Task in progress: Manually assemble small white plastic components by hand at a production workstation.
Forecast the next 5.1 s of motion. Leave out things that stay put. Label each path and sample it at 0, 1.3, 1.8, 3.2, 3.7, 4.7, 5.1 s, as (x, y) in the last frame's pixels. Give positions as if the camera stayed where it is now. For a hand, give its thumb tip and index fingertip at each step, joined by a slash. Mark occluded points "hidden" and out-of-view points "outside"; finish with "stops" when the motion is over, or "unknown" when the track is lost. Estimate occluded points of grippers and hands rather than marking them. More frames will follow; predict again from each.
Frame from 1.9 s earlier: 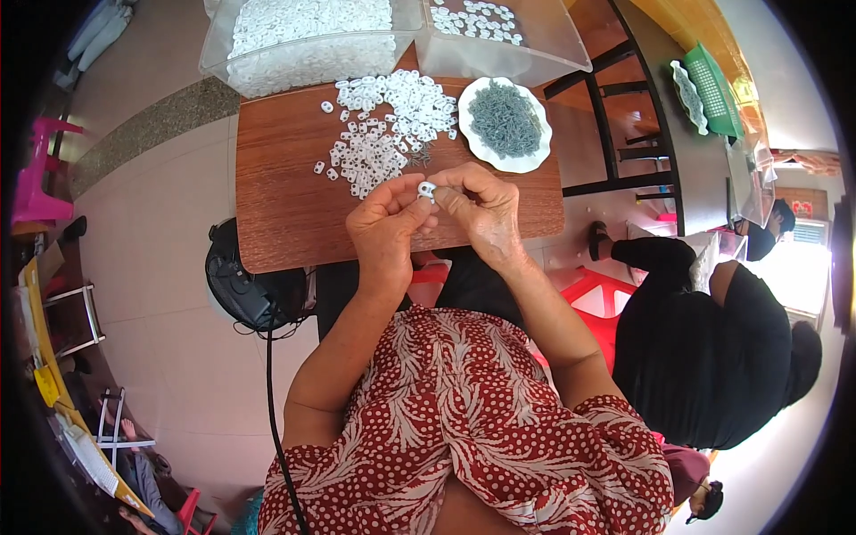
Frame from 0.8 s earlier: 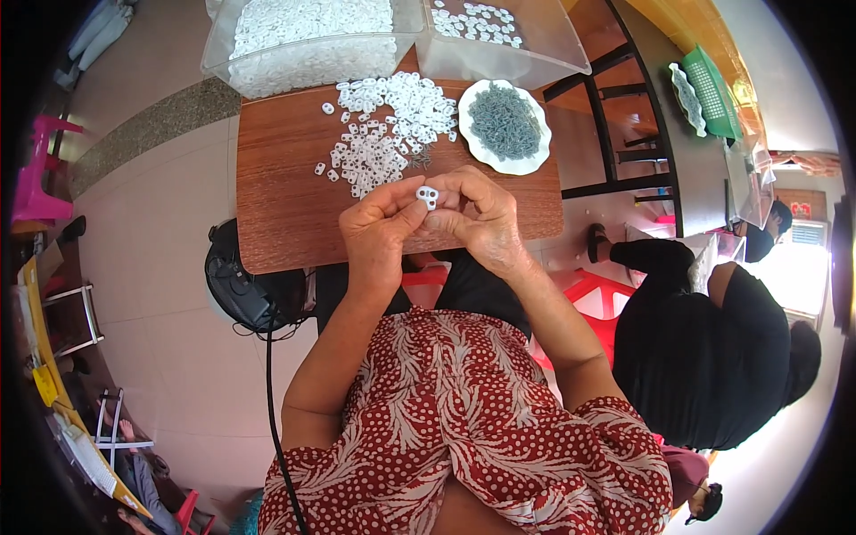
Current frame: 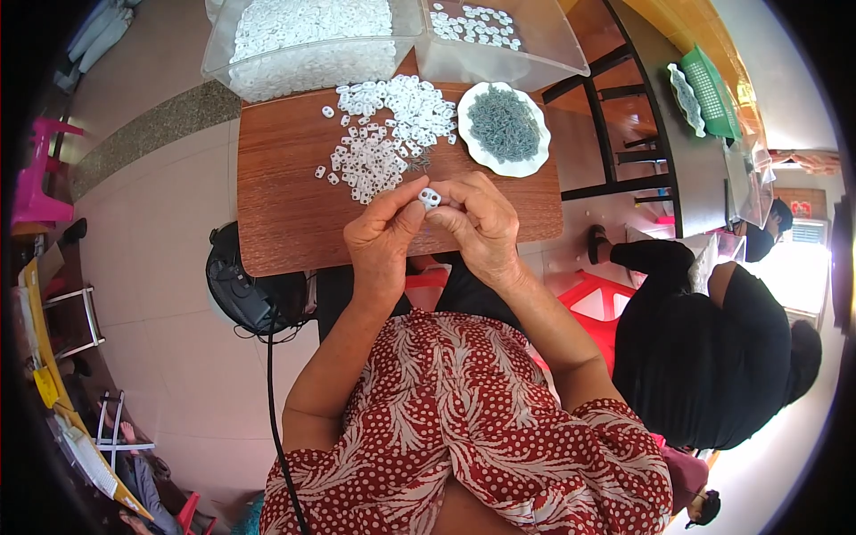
white plastic cord lock: (429, 198) (430, 205) (428, 205) (487, 40) hidden hidden hidden
left hand: (421, 206)/(421, 183) (420, 208)/(424, 193) (423, 214)/(424, 188) (324, 112)/(325, 98) (328, 137)/(347, 126) (349, 173)/(378, 163) (260, 165)/(266, 159)
right hand: (432, 214)/(436, 186) (426, 221)/(439, 196) (431, 219)/(437, 192) (490, 47)/(495, 36) (485, 50)/(486, 36) (431, 176)/(437, 171) (429, 175)/(431, 171)

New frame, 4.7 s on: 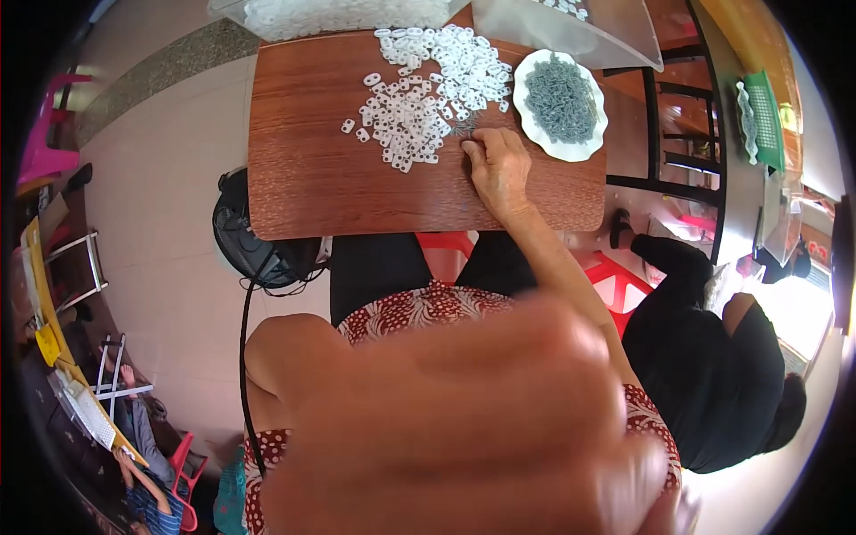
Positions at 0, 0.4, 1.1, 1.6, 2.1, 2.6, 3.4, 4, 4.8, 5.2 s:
translucent plastic insert: (348, 126) (348, 126) (348, 126) (375, 142) (406, 162) (441, 186) (468, 203) (468, 206) (458, 200) (456, 200)
small metal spring: hidden hidden hidden hidden (461, 165) (450, 189) (476, 199) (475, 201) (465, 198) hidden
left hand: (421, 241)/(467, 217) (271, 125)/(278, 117) (326, 139)/(326, 123) (344, 129)/(343, 122) (388, 156)/(390, 149) (440, 185)/(444, 175) (463, 201)/(468, 197) (467, 201)/(470, 196) (455, 197)/(460, 193) (456, 197)/(464, 197)
right hand: (471, 146)/(479, 141) (468, 144)/(472, 140) (466, 149)/(470, 144) (469, 154)/(474, 154) (463, 169)/(464, 167) (460, 195)/(460, 186) (487, 202)/(495, 187) (482, 206)/(492, 190) (471, 205)/(475, 191) (463, 201)/(470, 202)

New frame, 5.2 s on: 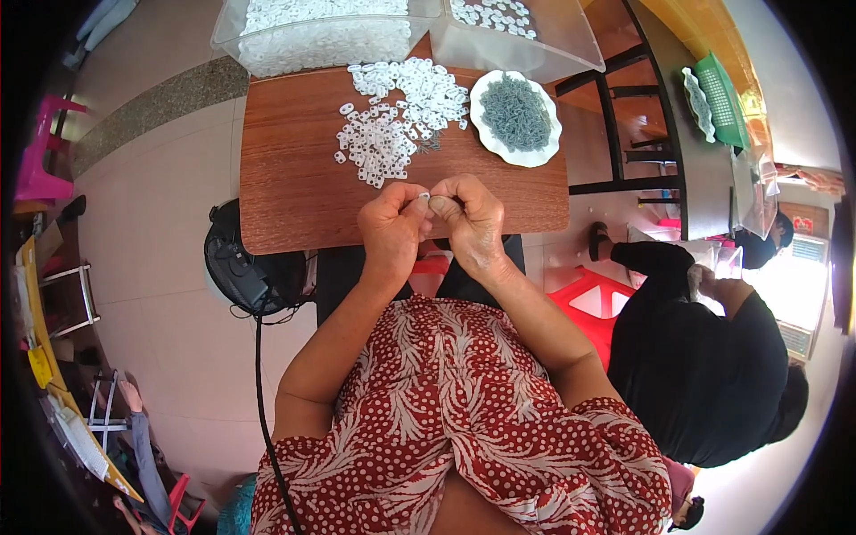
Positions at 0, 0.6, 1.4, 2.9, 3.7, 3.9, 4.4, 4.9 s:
translucent plastic insert: (424, 197) (346, 170) (325, 162) (487, 174) (498, 174) (493, 171) stops
left hand: (425, 198)/(432, 198) (344, 170)/(349, 169) (322, 162)/(327, 160) (487, 177)/(487, 167) (499, 175)/(498, 165) (495, 174)/(495, 163) (489, 174)/(489, 163) (490, 175)/(489, 168)
right hand: (432, 201)/(437, 200) (381, 115)/(377, 111) (355, 120)/(366, 113) (524, 172)/(516, 161) (529, 161)/(523, 149) (521, 163)/(519, 149) (516, 165)/(516, 153) (509, 169)/(511, 152)

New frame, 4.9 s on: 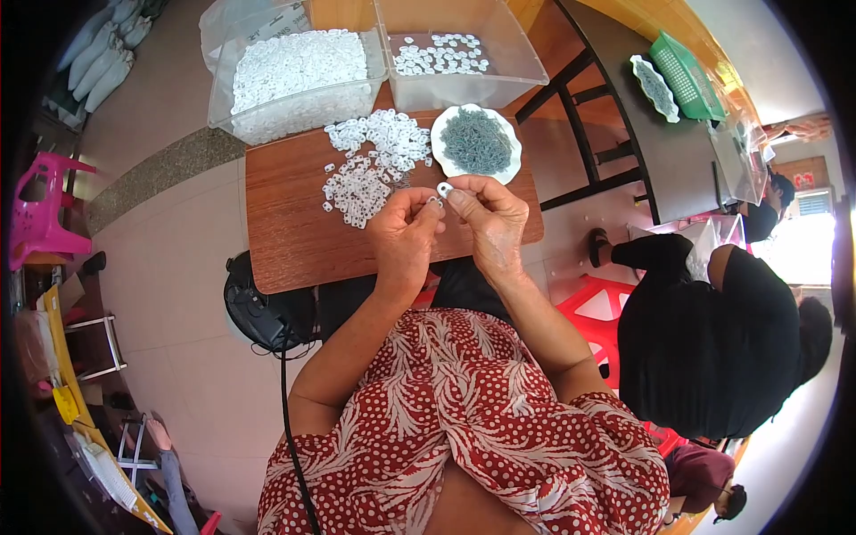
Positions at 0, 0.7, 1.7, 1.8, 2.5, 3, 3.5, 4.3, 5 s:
translucent plastic insert: (435, 201) (434, 201) hidden hidden (435, 206) (446, 211) (454, 208) hidden hidden
white oval plastic shell: (444, 190) (439, 194) (430, 195) (429, 195) (435, 197) (446, 201) (455, 201) (439, 197) (434, 214)
left hand: (436, 202)/(436, 197) (434, 204)/(433, 192) (425, 202)/(423, 182) (424, 202)/(422, 181) (429, 206)/(429, 185) (440, 212)/(440, 188) (447, 204)/(449, 188) (432, 204)/(434, 181) (431, 218)/(429, 200)
right hand: (452, 194)/(452, 180) (448, 200)/(447, 189) (434, 215)/(435, 189) (431, 215)/(433, 188) (438, 213)/(441, 185) (446, 217)/(453, 193) (455, 214)/(465, 192) (441, 211)/(447, 186) (436, 223)/(445, 208)

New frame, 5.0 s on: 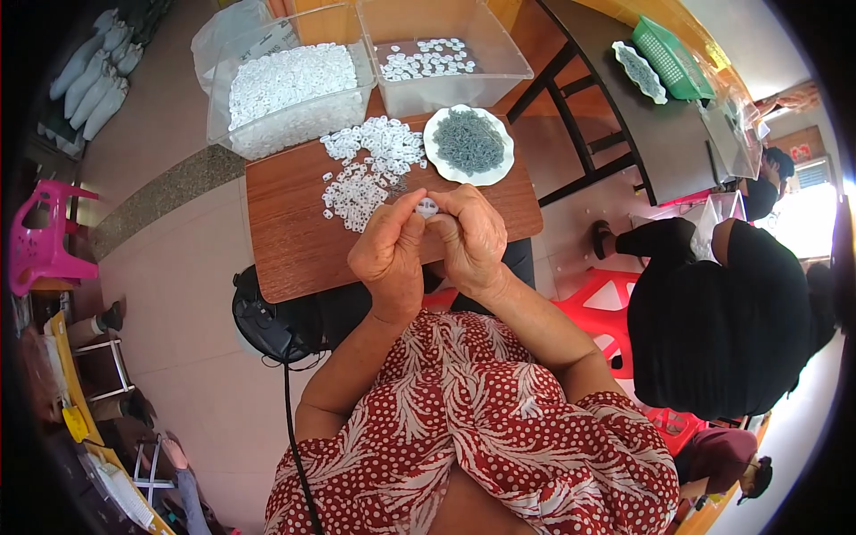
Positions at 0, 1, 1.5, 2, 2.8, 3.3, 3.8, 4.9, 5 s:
left hand: (424, 212)/(420, 194) (291, 198)/(292, 189) (327, 173)/(327, 167) (306, 200)/(303, 198) (357, 222)/(359, 224) (361, 216)/(361, 219) (363, 225)/(366, 228) (381, 221)/(382, 218) (388, 218)/(390, 215)
right hand: (430, 217)/(437, 201) (452, 45)/(455, 34) (439, 147)/(438, 140) (413, 192)/(411, 185) (400, 198)/(402, 192) (409, 189)/(406, 184) (420, 200)/(419, 196) (413, 216)/(414, 211) (413, 219)/(414, 212)

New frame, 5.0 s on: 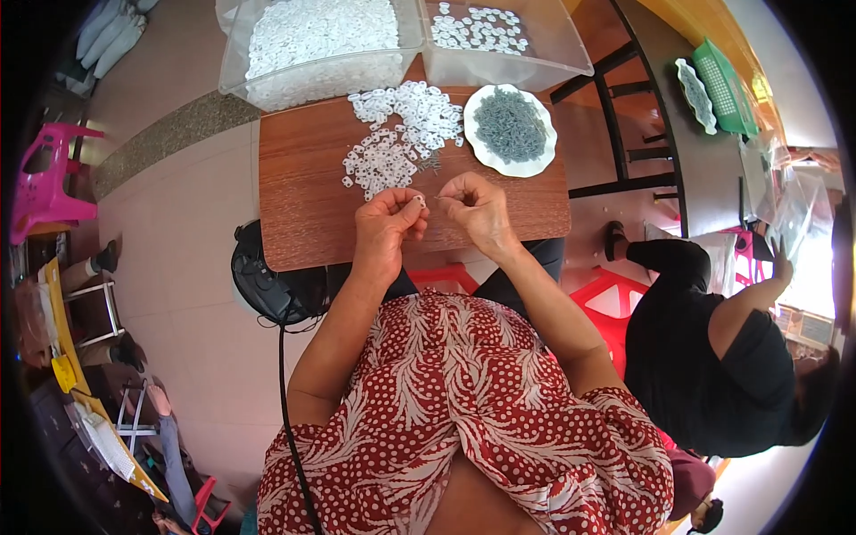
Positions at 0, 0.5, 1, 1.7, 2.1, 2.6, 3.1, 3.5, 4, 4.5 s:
translucent plastic insert: (420, 201) (448, 199) (446, 200) (439, 196) (440, 199) (421, 200) (384, 190) (362, 184) (391, 162) (443, 173)
white oval plastic shell: hidden hidden hidden hidden hidden hidden hidden hidden (416, 140) (459, 160)
small metal spring: (439, 197) (457, 201) (454, 204) (447, 200) (448, 201) hidden hidden hidden hidden hidden
left hand: (418, 200)/(420, 196) (446, 199)/(449, 196) (447, 202)/(448, 200) (440, 199)/(442, 196) (440, 200)/(442, 197) (421, 200)/(424, 198) (383, 188)/(385, 189) (362, 185)/(365, 184) (389, 162)/(390, 157) (442, 173)/(443, 167)
right hand: (442, 203)/(445, 196) (464, 205)/(463, 198) (460, 207)/(461, 199) (454, 207)/(456, 194) (452, 205)/(453, 200) (432, 200)/(434, 199) (404, 125)/(394, 118) (387, 119)/(380, 118) (423, 146)/(416, 134) (469, 166)/(462, 151)

